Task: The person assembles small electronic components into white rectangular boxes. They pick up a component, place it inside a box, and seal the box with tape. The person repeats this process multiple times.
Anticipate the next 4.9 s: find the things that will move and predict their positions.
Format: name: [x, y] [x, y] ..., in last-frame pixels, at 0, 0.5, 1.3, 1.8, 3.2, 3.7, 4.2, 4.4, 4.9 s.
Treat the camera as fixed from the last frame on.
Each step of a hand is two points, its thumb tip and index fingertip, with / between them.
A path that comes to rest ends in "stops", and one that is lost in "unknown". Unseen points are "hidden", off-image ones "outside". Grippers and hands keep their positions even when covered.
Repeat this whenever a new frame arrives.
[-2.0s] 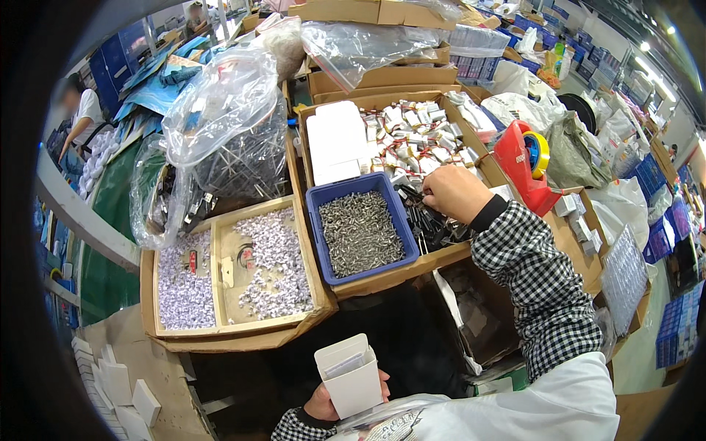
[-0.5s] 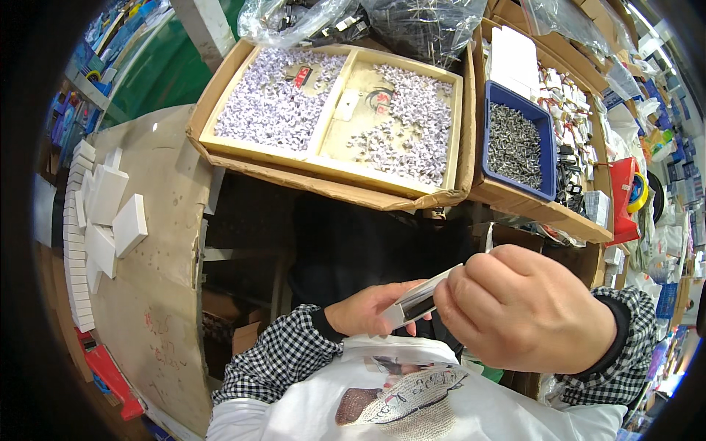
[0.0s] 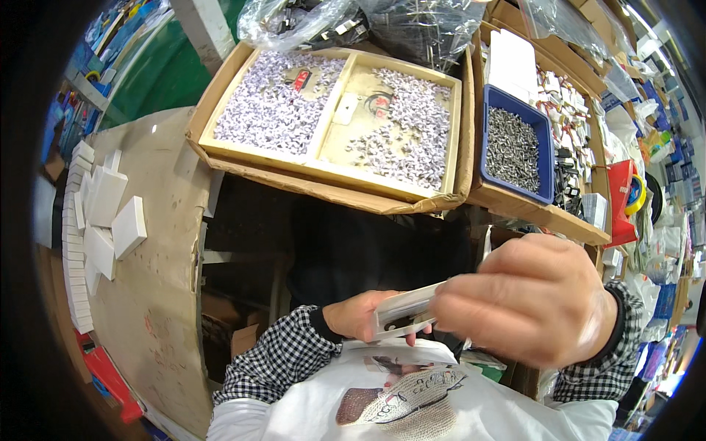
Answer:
small white cardboard box: [406, 312] [406, 306] [415, 310] [406, 316] [357, 254] [349, 255] stops
left hand: [375, 339]/[433, 299] [383, 328]/[434, 296] [407, 336]/[427, 300] [396, 330]/[410, 306] [355, 271]/[363, 246] [347, 274]/[354, 240] [346, 274]/[354, 242] [345, 275]/[354, 244] [347, 275]/[358, 247]
right hand: [458, 323]/[452, 300] [437, 316]/[434, 301] [476, 311]/[472, 277] [512, 159]/[514, 154] [332, 91]/[334, 85] [323, 95]/[326, 90] [314, 95]/[314, 92] [325, 93]/[328, 88] [390, 104]/[392, 100]

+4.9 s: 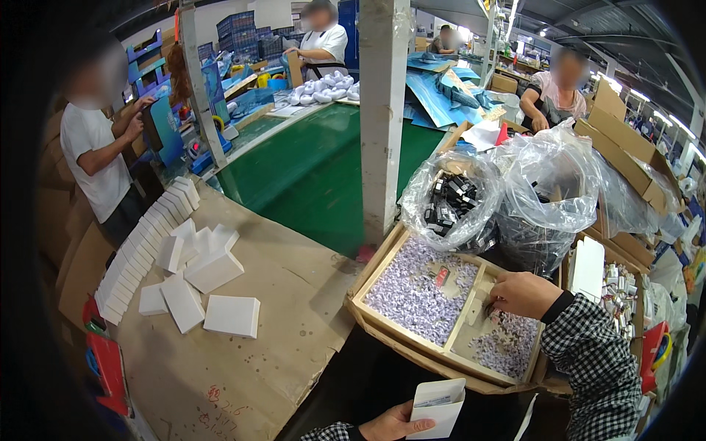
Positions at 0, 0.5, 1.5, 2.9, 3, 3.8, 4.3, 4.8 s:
small white cardboard box: [438, 410] [439, 413] [436, 406] [455, 439] [455, 439] outside outside outside
tiny white plastic part: hidden [493, 325] [475, 372] hidden hidden hidden hidden hidden
left hand: [433, 423]/[444, 405] [436, 426]/[447, 405] [436, 418]/[438, 401] outside/[453, 426] outside/[452, 425] [441, 422]/[452, 412] [442, 425]/[450, 420] [450, 431]/[455, 424]
right hand: [497, 305]/[498, 300] [499, 334]/[498, 327] [491, 373]/[490, 366] [477, 434]/[477, 423] [477, 434]/[476, 425] [467, 427]/[460, 414] [470, 430]/[462, 429] [469, 436]/[466, 429]

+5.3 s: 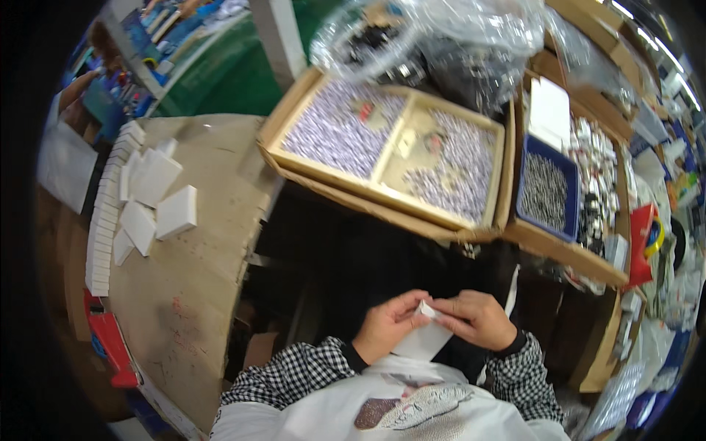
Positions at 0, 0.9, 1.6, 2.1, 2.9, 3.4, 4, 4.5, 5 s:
small white cardboard box: [424, 335] [426, 339] [424, 336] [418, 339] [394, 335] [398, 329] [394, 328] [396, 329] [419, 336]
piece of clear tape: hidden hidden hidden hidden hidden hidden [645, 276] [629, 280] [453, 317]
left hand: [425, 321]/[427, 297] [422, 333]/[428, 309] [425, 331]/[430, 300] [418, 334]/[428, 318] [407, 320]/[411, 310] [411, 315]/[417, 306] [409, 315]/[414, 305] [411, 317]/[416, 306] [424, 333]/[431, 314]
right hand: [442, 319]/[433, 302] [447, 333]/[442, 313] [447, 331]/[445, 312] [444, 329]/[439, 317] [578, 299]/[577, 295] [652, 268]/[644, 265] [651, 282]/[644, 282] [632, 286]/[628, 281] [458, 325]/[448, 317]

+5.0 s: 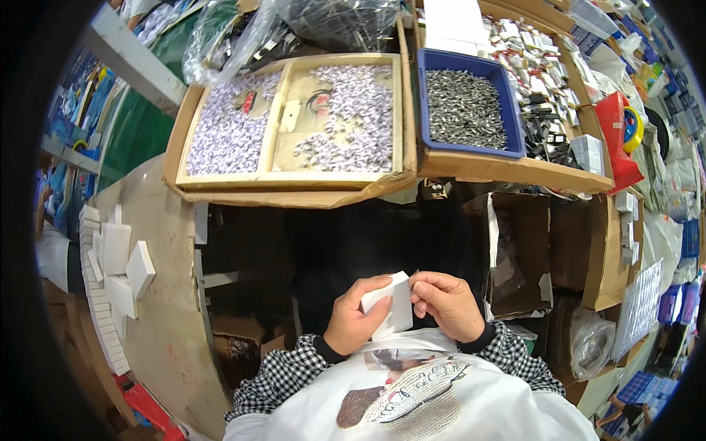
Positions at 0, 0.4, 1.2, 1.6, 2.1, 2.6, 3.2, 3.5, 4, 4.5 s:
small white cardboard box: [390, 304] [391, 298] [393, 299] [392, 294] [149, 240] [116, 282] stops
flat white box blank: [455, 20] [455, 20] [455, 20] [455, 20] [455, 20] [455, 20] [459, 35] [464, 30] [462, 33] [480, 25]
piece of clear tape: [414, 277] [399, 284] [397, 286] hidden hidden hidden hidden hidden hidden hidden
left hand: [389, 302]/[389, 279] [388, 298]/[385, 273] [389, 296]/[391, 278] [390, 294]/[386, 277] [149, 264]/[125, 245] [220, 249]/[213, 232] [330, 255]/[334, 244] [341, 255]/[340, 236] [342, 264]/[342, 247] [322, 265]/[328, 222]
right hand: [420, 284]/[409, 277] [403, 284]/[405, 254] [399, 288]/[403, 266] [392, 310]/[393, 279] [384, 278]/[372, 270] [407, 211]/[391, 195] [483, 39]/[494, 51] [494, 33]/[502, 44] [485, 34]/[492, 47] [521, 28]/[508, 38]

